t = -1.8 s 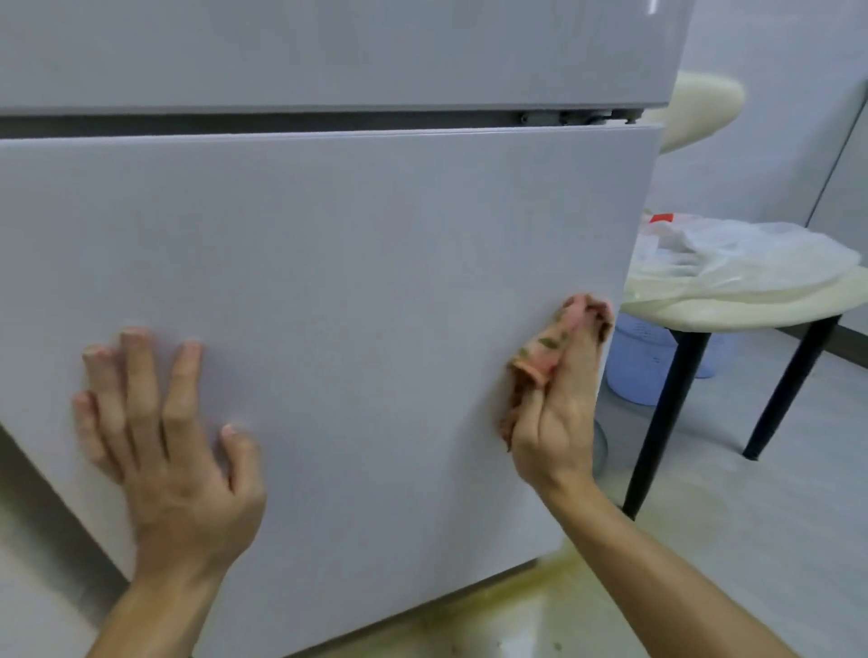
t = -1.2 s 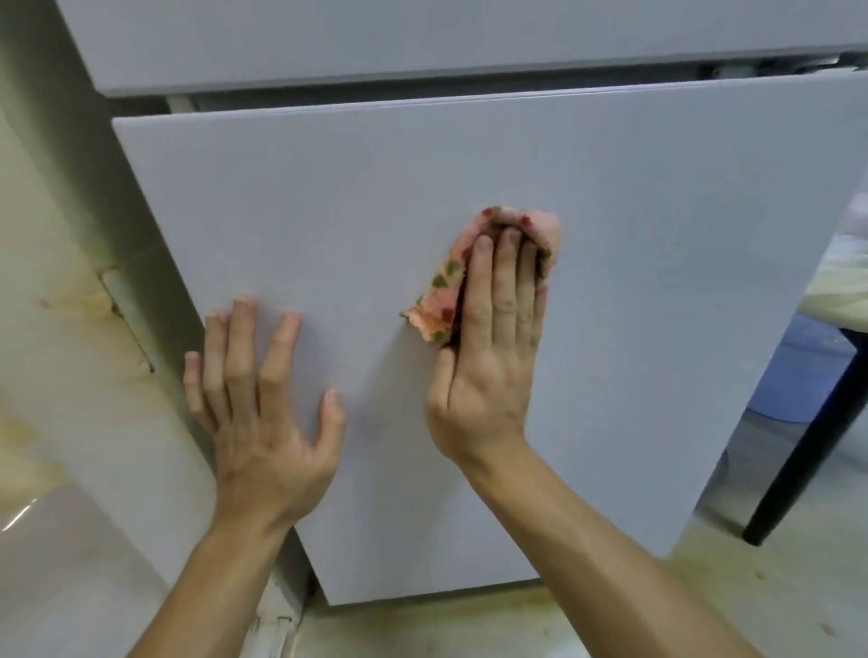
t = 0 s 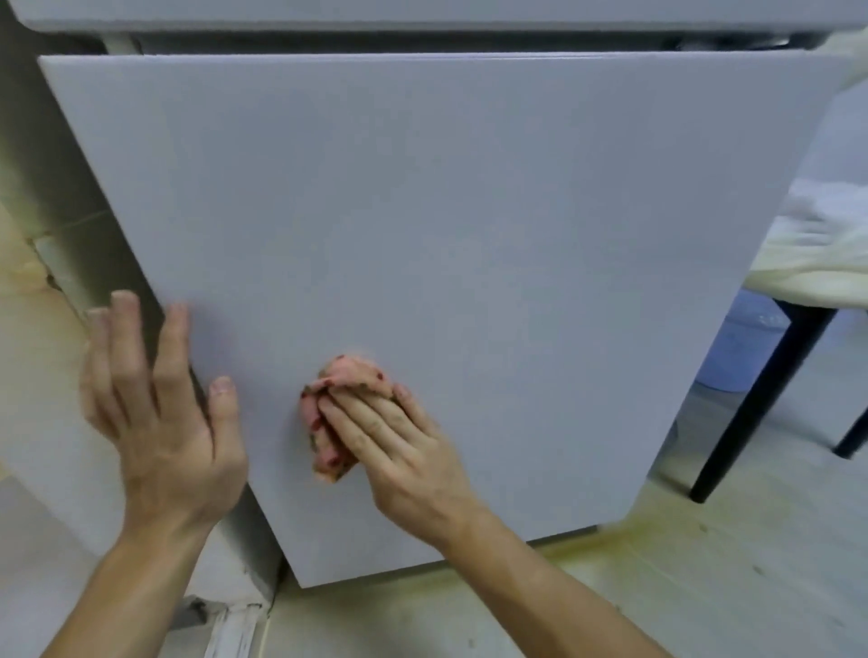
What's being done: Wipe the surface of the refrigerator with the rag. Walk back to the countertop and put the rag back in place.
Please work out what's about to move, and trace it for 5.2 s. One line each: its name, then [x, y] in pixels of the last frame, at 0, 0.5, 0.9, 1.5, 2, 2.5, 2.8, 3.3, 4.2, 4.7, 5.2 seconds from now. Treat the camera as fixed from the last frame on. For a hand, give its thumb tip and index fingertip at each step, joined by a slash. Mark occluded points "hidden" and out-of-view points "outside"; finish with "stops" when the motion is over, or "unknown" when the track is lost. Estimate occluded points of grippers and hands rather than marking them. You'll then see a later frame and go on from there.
pink floral rag: [339, 400] [655, 286] [365, 276] [222, 353] outside hidden hidden hidden hidden hidden hidden
left hand: [215, 376]/[168, 308] [268, 375]/[213, 313] [218, 383]/[153, 310] [197, 393]/[188, 344] [337, 640]/[363, 610] unknown
right hand: [380, 427]/[335, 388] [626, 311]/[707, 264] [379, 334]/[409, 259] [267, 407]/[230, 361] [324, 615]/[299, 639] unknown

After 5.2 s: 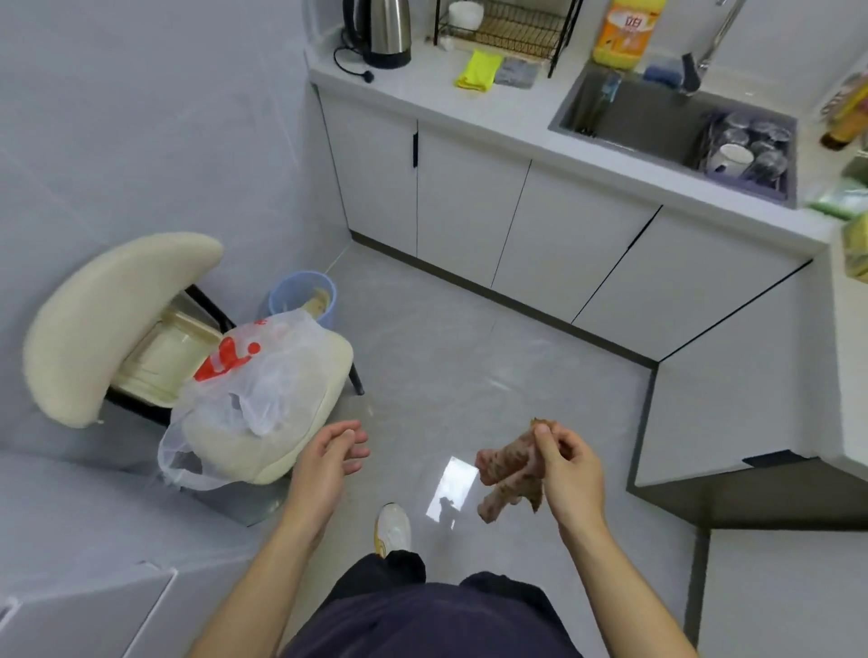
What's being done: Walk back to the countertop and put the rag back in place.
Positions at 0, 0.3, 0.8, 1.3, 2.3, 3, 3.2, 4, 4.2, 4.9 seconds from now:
pink floral rag: [511, 471] [484, 375] [511, 251] [520, 161] [510, 56] [529, 41] [533, 10] [505, 81] [506, 81] [500, 105]
left hand: [346, 440]/[360, 431] [346, 360]/[362, 354] [405, 261]/[418, 257] [435, 167]/[448, 163] [495, 86]/[506, 75] [497, 44]/[497, 36] [495, 11]/[490, 4] [460, 79]/[471, 65] [464, 73]/[475, 58] [457, 104]/[454, 99]
right hand: [541, 429]/[531, 439] [518, 348]/[507, 355] [526, 228]/[519, 240] [539, 139]/[534, 153] [526, 10]/[523, 25] [583, 12]/[577, 15] outside [552, 98]/[546, 104] [555, 88]/[551, 97] [532, 118]/[536, 121]

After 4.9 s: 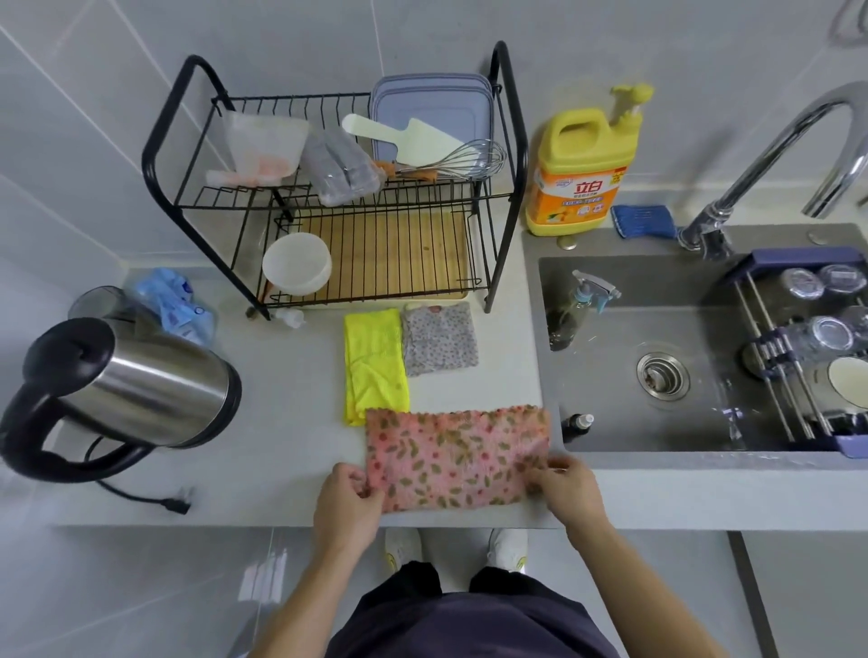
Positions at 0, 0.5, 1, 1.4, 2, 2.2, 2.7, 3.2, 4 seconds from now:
pink floral rag: [456, 457] [416, 451] [413, 462] [411, 463] [414, 461] [416, 460] [413, 462] [420, 471] [443, 394]
left hand: [377, 487]/[368, 482] [400, 481]/[397, 443] [388, 471]/[379, 446] [358, 446]/[364, 451] [376, 440]/[372, 443] [373, 434]/[370, 429] [380, 451]/[373, 451] [404, 443]/[388, 438] [414, 434]/[412, 416]
right hand: [527, 474]/[533, 468] [410, 515]/[403, 505] [445, 509]/[445, 507] [439, 508]/[444, 500] [439, 507]/[443, 496] [441, 506]/[444, 497] [444, 438]/[455, 424] [449, 448]/[450, 440] [491, 438]/[477, 430]

